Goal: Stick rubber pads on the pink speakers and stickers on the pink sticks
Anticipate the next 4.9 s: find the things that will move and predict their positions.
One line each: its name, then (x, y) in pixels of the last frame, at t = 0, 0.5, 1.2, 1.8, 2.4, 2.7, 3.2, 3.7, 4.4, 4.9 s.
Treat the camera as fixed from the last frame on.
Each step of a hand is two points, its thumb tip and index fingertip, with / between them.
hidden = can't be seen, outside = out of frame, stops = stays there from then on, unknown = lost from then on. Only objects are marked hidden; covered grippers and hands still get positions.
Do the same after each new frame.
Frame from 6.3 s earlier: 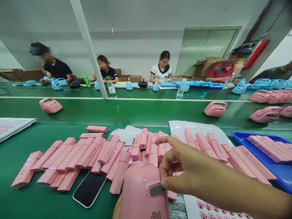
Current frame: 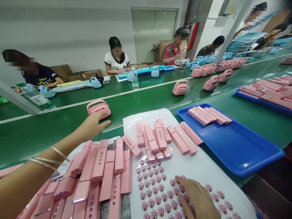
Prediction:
pink stick: (132, 146) (135, 148) (156, 201) (157, 203) (157, 203) (156, 202) (155, 201) (168, 201) (235, 144) (235, 144)
pink stick: (151, 138) (151, 138) (151, 138) (151, 138) (151, 138) (151, 138) (151, 138) (151, 138) (151, 137) (150, 187)
round pink sticker: hidden hidden (172, 189) (161, 198) (160, 197) (160, 197) (156, 194) (164, 186) hidden hidden
left hand: (110, 120)/(108, 114) (127, 152)/(138, 151) (163, 202)/(154, 184) (161, 198)/(155, 184) (161, 197)/(155, 184) (161, 198)/(156, 185) (160, 195)/(150, 178) (163, 178)/(162, 173) (152, 143)/(147, 130) (155, 204)/(139, 168)

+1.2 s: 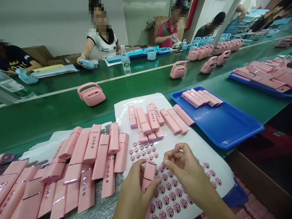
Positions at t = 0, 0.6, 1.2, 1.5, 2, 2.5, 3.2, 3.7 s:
pink stick: (149, 176) (149, 177) (149, 178) (149, 177) (148, 176) (159, 175) (224, 122) (224, 122)
pink stick: (143, 120) (143, 120) (143, 120) (143, 120) (143, 120) (143, 120) (143, 120) (142, 164)
round pink sticker: (163, 164) (152, 173) (152, 172) (151, 172) (148, 170) (156, 162) hidden hidden
left hand: (155, 176)/(147, 162) (153, 173)/(148, 162) (153, 172)/(148, 162) (153, 173)/(148, 163) (151, 170)/(143, 158) (153, 155)/(153, 151) (144, 125)/(139, 113) (146, 177)/(131, 149)
right hand: (167, 158)/(173, 154) (158, 167)/(161, 161) (158, 168)/(160, 164) (158, 168)/(159, 164) (162, 163)/(162, 156) (161, 178)/(163, 151) (195, 135)/(193, 127) (177, 153)/(175, 146)

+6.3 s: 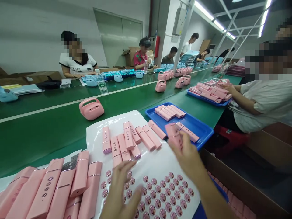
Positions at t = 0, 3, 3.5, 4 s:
pink stick: (174, 137) (189, 130) stops
pink stick: (129, 136) (125, 215) (173, 151) (186, 125)
pink stick: (106, 140) (106, 140) (106, 140) (106, 133)
round pink sticker: hidden (130, 193) (170, 141) hidden
right hand: (169, 142)/(171, 136) (137, 184)/(145, 179) (167, 146)/(169, 139) (184, 125)/(186, 120)

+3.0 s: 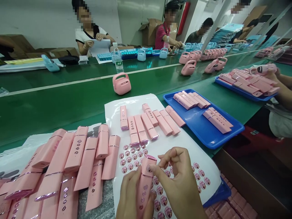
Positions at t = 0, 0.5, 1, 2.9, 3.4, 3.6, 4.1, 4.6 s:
pink stick: (146, 184) (196, 139) (211, 115) (216, 121) stops
pink stick: (124, 117) (124, 117) (123, 111) hidden (155, 187) (155, 187) (155, 187) (156, 189)
round pink sticker: (150, 168) (194, 128) hidden hidden hidden hidden hidden hidden
right hand: (157, 161)/(166, 159) (191, 133)/(192, 126) (209, 116)/(212, 110) (157, 169)/(157, 161) (155, 171)/(153, 166) (155, 171)/(154, 165) (155, 172)/(155, 167) (160, 197)/(152, 169)

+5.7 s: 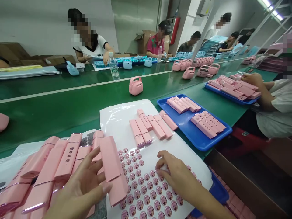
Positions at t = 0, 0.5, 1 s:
pink stick: (113, 170) (116, 202) (150, 196)
round pink sticker: hidden (158, 169) (147, 185)
left hand: (115, 173)/(101, 144) (118, 200)/(115, 191) (147, 216)/(158, 214)
right hand: (161, 170)/(155, 161) (160, 165)/(159, 155) (151, 177)/(152, 168)

